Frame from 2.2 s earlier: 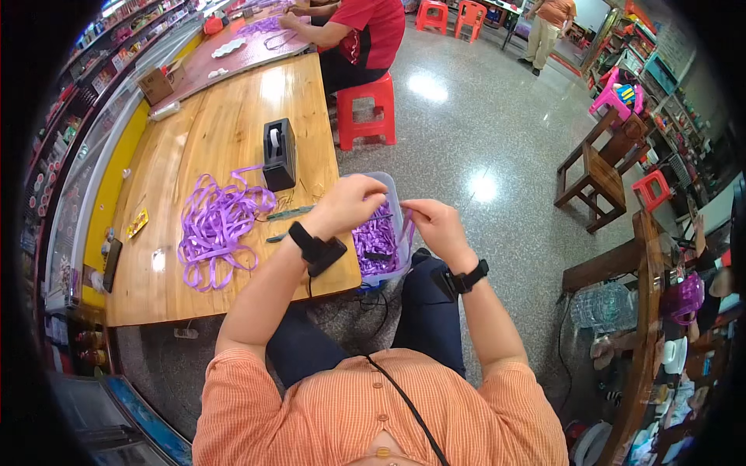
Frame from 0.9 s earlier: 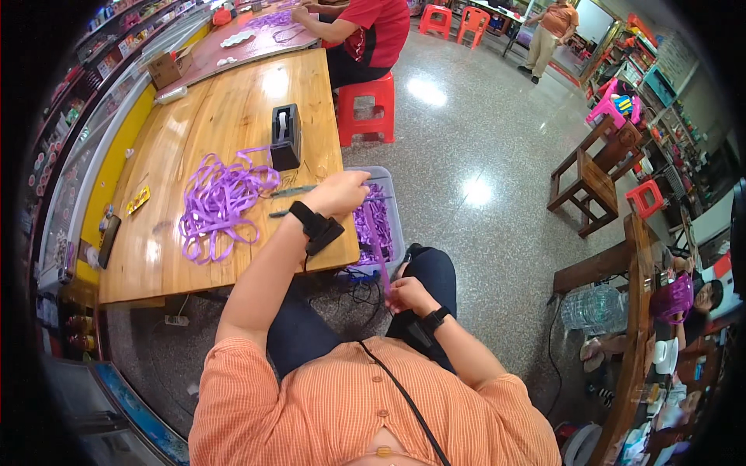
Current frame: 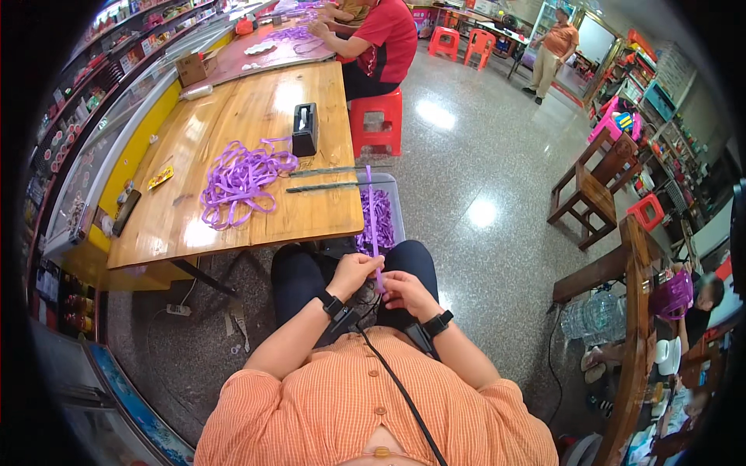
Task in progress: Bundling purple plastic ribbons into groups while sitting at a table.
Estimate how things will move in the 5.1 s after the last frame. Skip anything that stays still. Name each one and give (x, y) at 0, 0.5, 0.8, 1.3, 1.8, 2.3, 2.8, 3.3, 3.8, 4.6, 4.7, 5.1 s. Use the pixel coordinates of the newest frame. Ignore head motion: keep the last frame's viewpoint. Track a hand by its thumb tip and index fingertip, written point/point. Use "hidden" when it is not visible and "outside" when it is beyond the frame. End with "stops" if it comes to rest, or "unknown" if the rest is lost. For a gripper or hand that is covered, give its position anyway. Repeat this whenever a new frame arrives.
purple plastic ribbon: (374, 233) (374, 232) (375, 236) (382, 234) (383, 151) (368, 168) (374, 196) (374, 207) (371, 206) (371, 175) (373, 170) (369, 163)
left hand: (381, 259)/(381, 268) (383, 268)/(377, 280) (384, 281)/(377, 286) (393, 296)/(393, 290) (359, 169)/(355, 131) (364, 150)/(363, 149) (370, 171)/(369, 170) (370, 171)/(368, 170) (369, 171)/(366, 171) (366, 167)/(366, 168) (366, 165)/(366, 166) (361, 153)/(358, 157)
right hand: (384, 279)/(380, 282) (367, 198)/(364, 203) (367, 189)/(364, 195) (384, 214)/(383, 214) (389, 148)/(383, 143) (365, 152)/(365, 152) (378, 211)/(374, 211) (375, 232)/(371, 240) (375, 241)/(375, 225) (382, 184)/(376, 180) (380, 172)/(375, 166) (367, 154)/(368, 148)

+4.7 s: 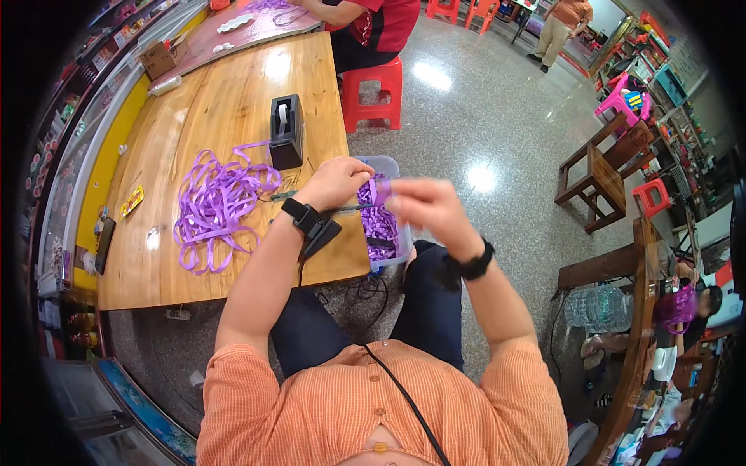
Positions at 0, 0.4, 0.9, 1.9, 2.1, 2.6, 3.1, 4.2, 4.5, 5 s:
purple plastic ribbon: (378, 190) (371, 172) (372, 176) (375, 193) (373, 195) (374, 196) (363, 183) hidden hidden (375, 191)
piece of clear tape: hidden hidden hidden hidden hidden hidden hidden (293, 153) (297, 164) (378, 185)
left hand: (368, 178)/(368, 175) (361, 162)/(357, 165) (369, 170)/(362, 171) (368, 180)/(365, 181) (367, 182)/(365, 181) (375, 201)/(370, 218) (377, 208)/(378, 223) (387, 212)/(382, 231) (385, 213)/(380, 232) (380, 211)/(378, 222)
right hand: (388, 206)/(381, 192) (368, 160)/(369, 150) (370, 160)/(367, 158) (373, 208)/(369, 210) (372, 213)/(370, 214) (379, 208)/(375, 216) (317, 140)/(321, 151) (295, 154)/(301, 163) (302, 162)/(310, 171) (383, 188)/(389, 188)

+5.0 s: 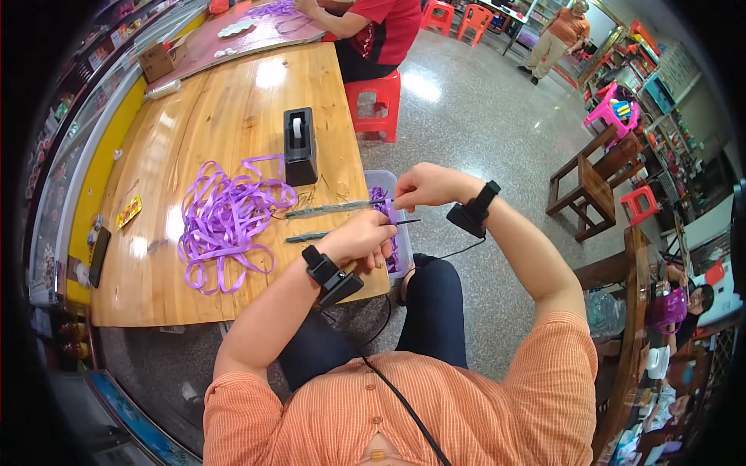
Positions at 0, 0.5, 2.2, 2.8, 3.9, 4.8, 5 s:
purple plastic ribbon: (389, 210) (389, 213) (387, 213) (388, 216) (389, 218) (426, 213) hidden
left hand: (394, 230)/(391, 241) (391, 230)/(388, 240) (390, 228)/(387, 240) (390, 228)/(387, 241) (393, 228)/(391, 239) (349, 195)/(348, 200) (266, 164)/(251, 172)
right hand: (397, 207)/(402, 207) (395, 204)/(401, 196) (392, 211)/(379, 212) (390, 205)/(376, 210) (397, 207)/(392, 214) (426, 206)/(420, 205) (401, 197)/(413, 185)

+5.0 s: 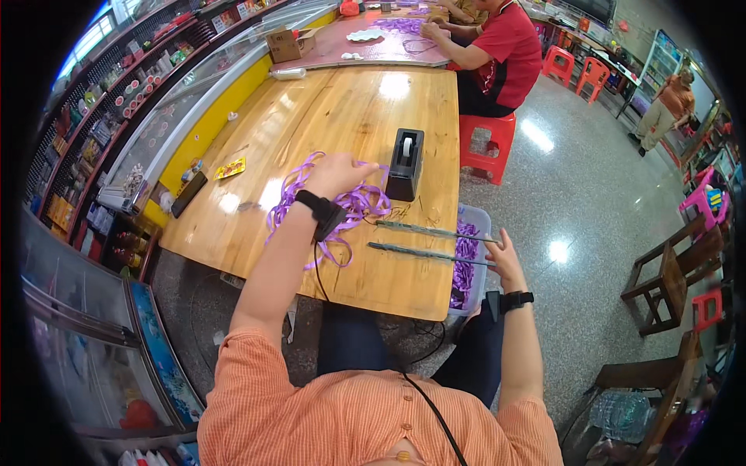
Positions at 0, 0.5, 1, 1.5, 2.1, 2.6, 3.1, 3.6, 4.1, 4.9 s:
purple plastic ribbon: hidden hidden hidden (327, 227) (466, 234) (516, 286) (519, 286) (515, 284) (522, 277) (488, 241)
left hand: (371, 171)/(356, 174) (444, 226)/(447, 222) outside outside (393, 242)/(399, 238) (511, 272)/(512, 287) (526, 282)/(526, 293) (489, 299)/(485, 309) (474, 291)/(477, 294) (472, 291)/(479, 282)
right hand: (487, 239)/(501, 231) (476, 256)/(475, 241) (352, 265)/(351, 254) (346, 226)/(343, 219) (535, 241)/(534, 226) (523, 285)/(521, 272) (518, 304)/(534, 278) (530, 279)/(528, 272) (548, 273)/(546, 263) (487, 232)/(482, 226)

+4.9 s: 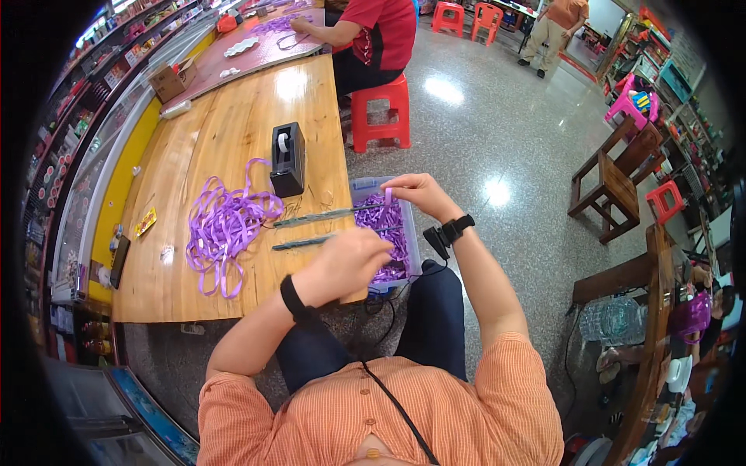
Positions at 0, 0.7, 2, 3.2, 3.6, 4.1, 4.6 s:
purple plastic ribbon: (387, 204) (378, 261) (379, 284) (390, 301) (382, 263) (378, 215) (375, 245)
left hand: (383, 259)/(388, 248) (361, 218)/(369, 201) (393, 344)/(391, 346) (402, 379)/(404, 371) (379, 325)/(381, 278) (366, 204)/(365, 200) (367, 204)/(365, 202)
right hand: (388, 196)/(382, 192) (379, 288)/(379, 295) (386, 315)/(380, 319) (375, 241)/(376, 246) (385, 234)/(372, 228) (372, 200)/(367, 199) (383, 277)/(375, 285)

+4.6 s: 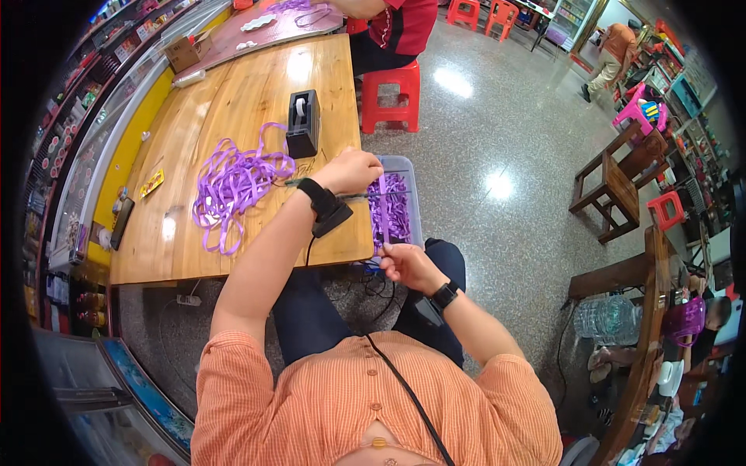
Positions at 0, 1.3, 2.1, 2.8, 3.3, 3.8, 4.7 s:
purple plastic ribbon: (384, 212) (381, 173) (381, 187) (383, 185) (384, 183) (382, 183) (386, 178)
left hand: (379, 171)/(377, 170) (385, 165)/(375, 163) (382, 175)/(378, 171) (381, 186)/(377, 203) (382, 190)/(377, 205) (381, 191)/(378, 206) (387, 192)/(383, 211)
right hand: (389, 244)/(380, 253) (416, 174)/(408, 173) (382, 200)/(380, 205) (388, 202)/(387, 210) (587, 349)/(290, 360) outside/(128, 422) (313, 126)/(318, 128)

